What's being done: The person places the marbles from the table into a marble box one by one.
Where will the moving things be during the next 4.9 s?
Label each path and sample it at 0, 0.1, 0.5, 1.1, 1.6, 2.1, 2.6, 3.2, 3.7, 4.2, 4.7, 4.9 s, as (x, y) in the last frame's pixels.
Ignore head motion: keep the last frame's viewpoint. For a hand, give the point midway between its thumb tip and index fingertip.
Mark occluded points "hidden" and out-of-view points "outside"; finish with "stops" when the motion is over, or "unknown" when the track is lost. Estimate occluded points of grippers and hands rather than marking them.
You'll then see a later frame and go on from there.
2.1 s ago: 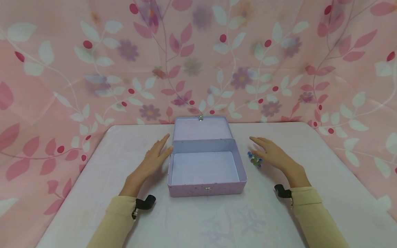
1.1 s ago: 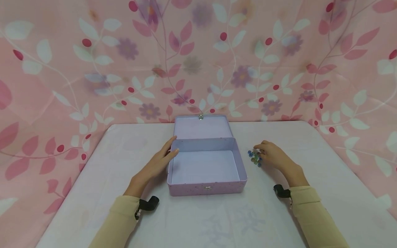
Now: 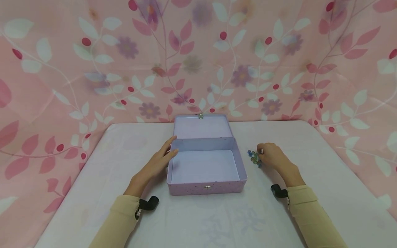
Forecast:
dark blue marble: (262, 152) (262, 151) (265, 147) (258, 144) (246, 145) (231, 151) (220, 160) (217, 169) (219, 169) (219, 165) stops
right hand: (258, 155) (259, 155) (261, 151) (255, 145) (243, 145) (227, 153) (216, 164) (217, 173) (216, 172) (218, 162) (229, 149) (235, 145)

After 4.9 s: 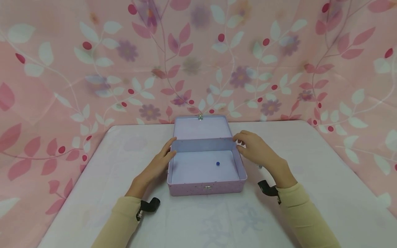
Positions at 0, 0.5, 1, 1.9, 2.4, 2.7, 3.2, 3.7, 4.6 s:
gray-teal glass marble: hidden hidden hidden (257, 151) (257, 149) (256, 146) (249, 144) (239, 147) (226, 154)
right hand: (234, 145) (248, 147) (254, 152) (257, 154) (255, 152) (253, 149) (247, 146) (236, 148) (223, 157)

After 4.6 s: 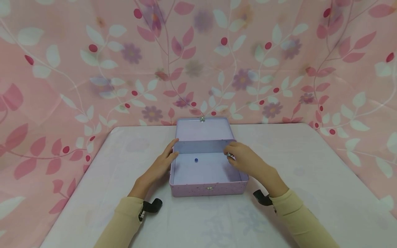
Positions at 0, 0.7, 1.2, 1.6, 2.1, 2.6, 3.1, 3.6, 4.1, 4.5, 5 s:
gray-teal glass marble: (229, 155) (220, 165) (220, 169) (222, 170) (204, 161) stops
right hand: (225, 159) (218, 168) (220, 172) (221, 173) (220, 168) (231, 155) (242, 152) (252, 156) (256, 160) stops

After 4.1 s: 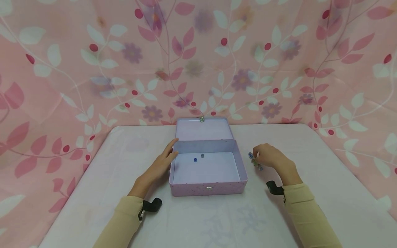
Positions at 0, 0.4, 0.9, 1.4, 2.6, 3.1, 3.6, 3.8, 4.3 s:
green glass marble: (257, 156) (256, 157) (255, 155) (253, 151) (240, 151) (228, 159) (222, 167) stops
right hand: (255, 159) (255, 162) (255, 160) (251, 154) (238, 153) (226, 162) (221, 170) stops

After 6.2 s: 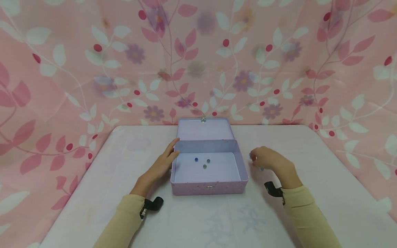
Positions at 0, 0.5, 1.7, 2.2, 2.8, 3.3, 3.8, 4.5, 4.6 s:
reddish-brown glass marble: hidden hidden hidden (257, 158) (257, 153) (252, 147) (239, 149) (225, 161) (224, 163)
blue-green glass marble: (262, 169) (259, 180) (257, 188) stops
right hand: (254, 164) (255, 165) (255, 165) (259, 164) (256, 156) (249, 150) (236, 153) (223, 165) (222, 167)

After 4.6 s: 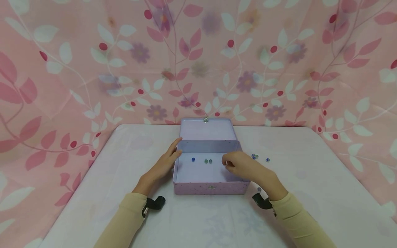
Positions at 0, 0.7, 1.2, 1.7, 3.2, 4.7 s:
reddish-brown glass marble: (226, 163) (226, 167) (226, 168) (226, 169) (208, 165) (208, 165)
right hand: (224, 167) (223, 171) (224, 172) (224, 172) (254, 160) (251, 165)

